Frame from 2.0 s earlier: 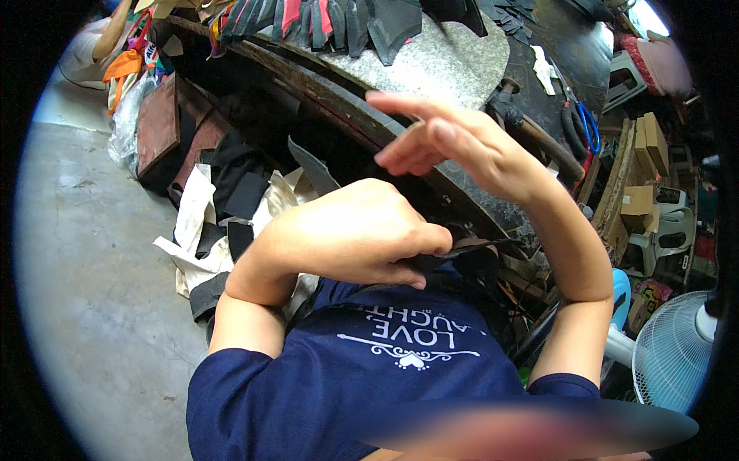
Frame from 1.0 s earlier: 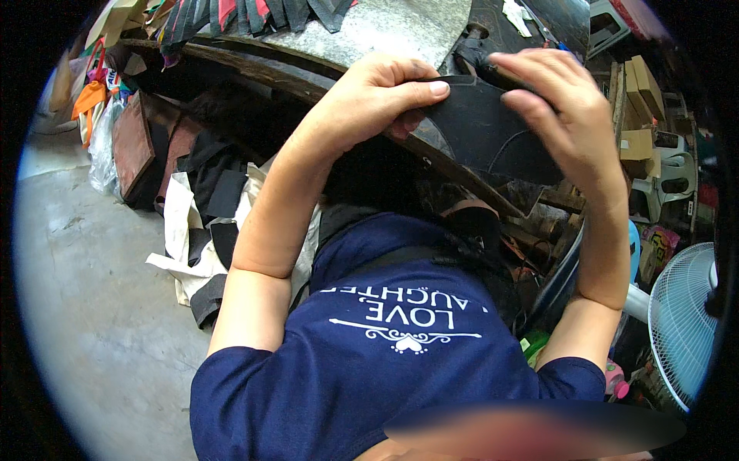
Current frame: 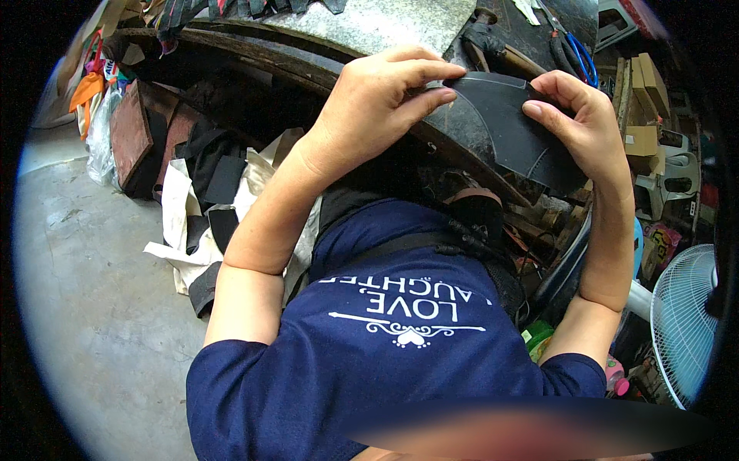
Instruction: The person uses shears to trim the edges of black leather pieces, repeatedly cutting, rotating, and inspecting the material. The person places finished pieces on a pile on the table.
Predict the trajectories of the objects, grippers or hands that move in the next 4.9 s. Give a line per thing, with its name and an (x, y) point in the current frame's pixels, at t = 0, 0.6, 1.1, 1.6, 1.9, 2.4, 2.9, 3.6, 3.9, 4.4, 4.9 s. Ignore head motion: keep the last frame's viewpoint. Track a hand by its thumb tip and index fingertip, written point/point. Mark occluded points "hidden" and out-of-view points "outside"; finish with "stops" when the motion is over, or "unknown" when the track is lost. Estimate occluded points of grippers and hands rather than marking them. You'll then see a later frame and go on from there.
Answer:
black stitched leather shoe upper: (520, 133) (520, 142) (520, 152) (516, 152) (516, 153) (518, 153) (512, 153) (508, 160) (510, 162) (505, 137) (340, 93)
left hand: (443, 95)/(458, 72) (442, 102)/(446, 84) (436, 103)/(439, 92) (437, 102)/(439, 89) (441, 103)/(451, 91) (468, 110)/(469, 94) (471, 101)/(480, 90) (493, 115)/(494, 103) (483, 117)/(483, 110) (460, 72)/(457, 60) (294, 3)/outside
right hand: (526, 108)/(528, 94) (526, 116)/(530, 95) (523, 124)/(527, 102) (517, 127)/(521, 105) (519, 127)/(523, 105) (516, 122)/(523, 104) (514, 121)/(523, 102) (512, 125)/(518, 106) (524, 128)/(527, 119) (521, 108)/(530, 106) (577, 54)/(582, 46)

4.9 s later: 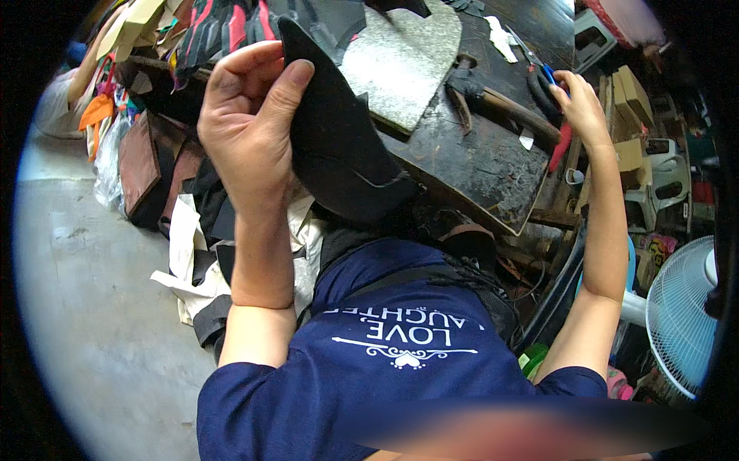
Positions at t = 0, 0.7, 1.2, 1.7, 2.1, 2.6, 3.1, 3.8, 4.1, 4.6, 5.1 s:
black stitched leather shoe upper: (341, 144) (391, 94) (384, 103) (388, 103) (391, 107) (376, 172) (382, 167) (387, 165) (391, 165) (380, 161) (391, 150)
shears with blue and black handles: (543, 76) (503, 108) (489, 124) (485, 126) (480, 130) (531, 71) (526, 79) stops
wooden-handled hammer: (487, 97) (487, 97) (487, 97) (487, 97) (487, 97) (487, 97) (502, 66) (446, 73) (443, 71) (477, 54) (464, 72)
left hand: (303, 64)/(279, 44) (367, 112)/(381, 100) (364, 118)/(378, 106) (365, 115)/(377, 104) (371, 117)/(381, 108) (400, 99)/(390, 79) (401, 94)/(393, 85) (398, 92)/(390, 79) (384, 121)/(373, 95) (374, 109)/(379, 94) (382, 114)/(388, 93)
right hand: (553, 84)/(558, 75) (540, 154)/(537, 99) (536, 170)/(527, 109) (517, 179)/(530, 110) (515, 179)/(522, 116) (538, 85)/(552, 78) (509, 81)/(513, 67) (453, 86)/(452, 62) (454, 83)/(451, 58) (493, 74)/(490, 45) (468, 93)/(469, 72)

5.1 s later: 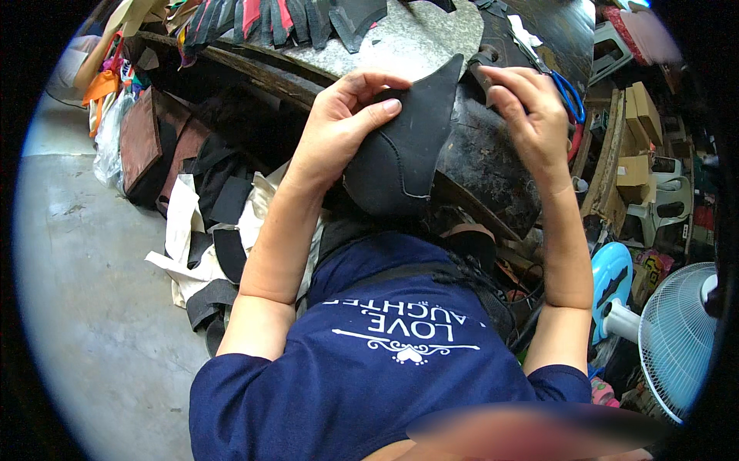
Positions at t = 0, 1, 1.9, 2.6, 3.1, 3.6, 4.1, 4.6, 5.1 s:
black stitched leather shoe upper: (404, 144) (415, 118) (412, 113) (414, 113) (410, 166) (403, 159) (418, 169) (409, 177) (415, 170)
left hand: (398, 106)/(406, 84) (414, 106)/(412, 96) (399, 113)/(393, 104) (398, 112)/(393, 103) (435, 133)/(437, 79) (416, 110)/(416, 90) (427, 117)/(431, 109) (428, 125)/(431, 113) (416, 112)/(412, 100)
right hand: (487, 93)/(490, 71) (425, 100)/(422, 89) (420, 132)/(417, 113) (421, 127)/(418, 115) (464, 99)/(448, 89) (475, 73)/(445, 61) (462, 97)/(448, 82) (455, 122)/(426, 113) (432, 110)/(429, 96)

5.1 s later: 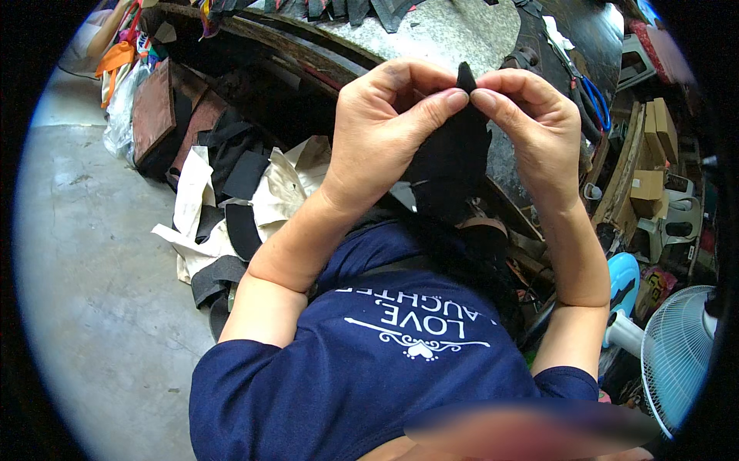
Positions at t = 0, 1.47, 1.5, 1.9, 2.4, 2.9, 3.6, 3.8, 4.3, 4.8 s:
black stitched leather shoe upper: (453, 156) (465, 158) (465, 158) (466, 138) (414, 141) (412, 136) (417, 119) (414, 117) (407, 113) (412, 110)
wooden-handled hammer: (523, 60) (523, 60) (523, 60) (523, 60) (563, 46) (512, 69) (515, 85) (543, 74) (523, 74) (551, 62)
left hand: (460, 97)/(456, 85) (477, 113)/(473, 96) (475, 114)/(472, 96) (458, 131)/(447, 92) (428, 87)/(434, 71) (426, 75)/(431, 59) (430, 65)/(438, 50) stops
right hand: (476, 97)/(473, 83) (492, 88)/(485, 86) (495, 87)/(487, 85) (558, 67)/(536, 61) (542, 70)/(548, 44) (509, 85)/(516, 57) (516, 106)/(522, 77) (532, 100)/(535, 74) (519, 87)/(523, 61) (539, 80)/(545, 54)

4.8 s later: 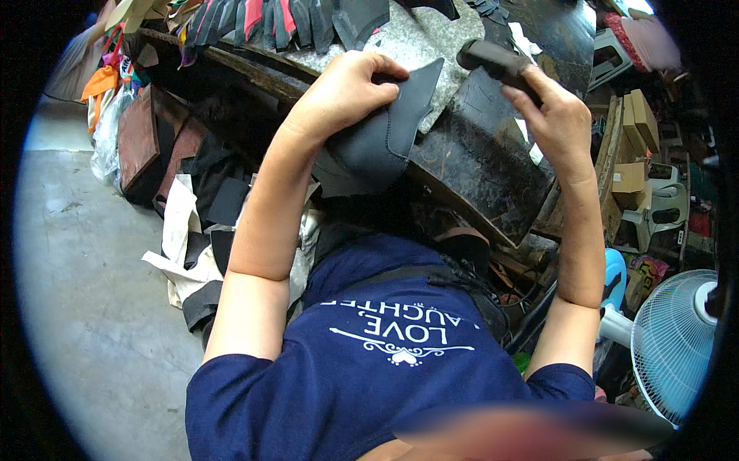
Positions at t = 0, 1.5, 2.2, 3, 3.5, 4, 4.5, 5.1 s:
black stitched leather shoe upper: (379, 133) (616, 78) (564, 35) stops
shears with blue and black handles: (548, 98) (548, 98) (548, 98) (553, 87) (548, 62) stops
wooden-handled hammer: (514, 71) (508, 112) stops
stack of black leather pieces: hidden outside outside outside outside outside outside (463, 24)
white scrap strip: (523, 40) (523, 40) (524, 45) outside stops
left hand: (393, 90)/(403, 73) (425, 57)/(419, 23) (427, 72)/(424, 57) (427, 74)/(424, 62) (428, 74)/(423, 63) (445, 23)/outside (395, 6)/outside (403, 7)/outside
right hand: (503, 91)/(509, 63) (620, 90)/(626, 60) (526, 46)/(524, 39) (560, 123)/(561, 102) (530, 94)/(530, 79) (524, 79)/(526, 63) outside outside

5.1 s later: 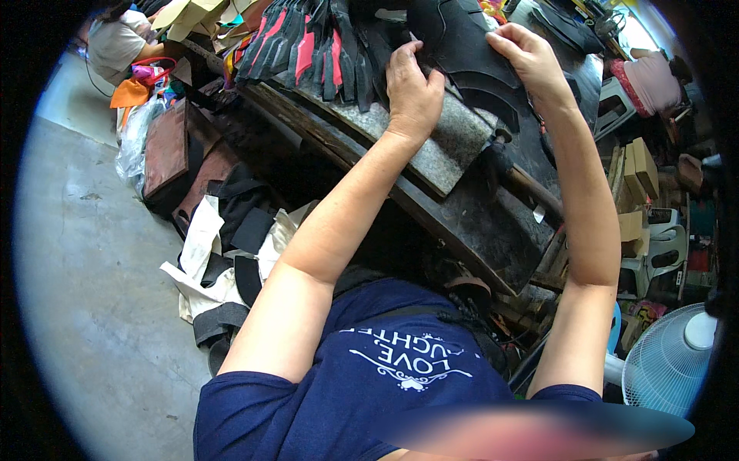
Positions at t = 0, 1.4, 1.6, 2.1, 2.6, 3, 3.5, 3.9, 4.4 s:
shears with blue and black handles: (545, 141) (545, 141) (545, 141) (545, 141) (545, 141) (545, 141) (563, 154) (501, 267) (505, 278)
black stitched leather shoe upper: (460, 46) (469, 88) (468, 96) (536, 56) (458, 172) (394, 187) (411, 219) (407, 228) (401, 232)
stack of black leather pieces: (485, 92) (428, 109) (436, 119) (430, 114) (413, 97) stops
left hand: (435, 72)/(416, 46) (433, 61)/(435, 18) (450, 68)/(442, 21) (428, 60)/(437, 17) (396, 147)/(432, 80) (376, 110)/(374, 75) (436, 167)/(433, 139) (446, 177)/(445, 150) (448, 192)/(452, 163)
right hand: (490, 35)/(487, 39) (487, 35)/(498, 23) (449, 59)/(454, 40) (575, 23)/(572, 6) (499, 212)/(488, 196) (550, 150)/(548, 141) (572, 155)/(570, 141) (528, 281)/(508, 264) (529, 302)/(511, 274)

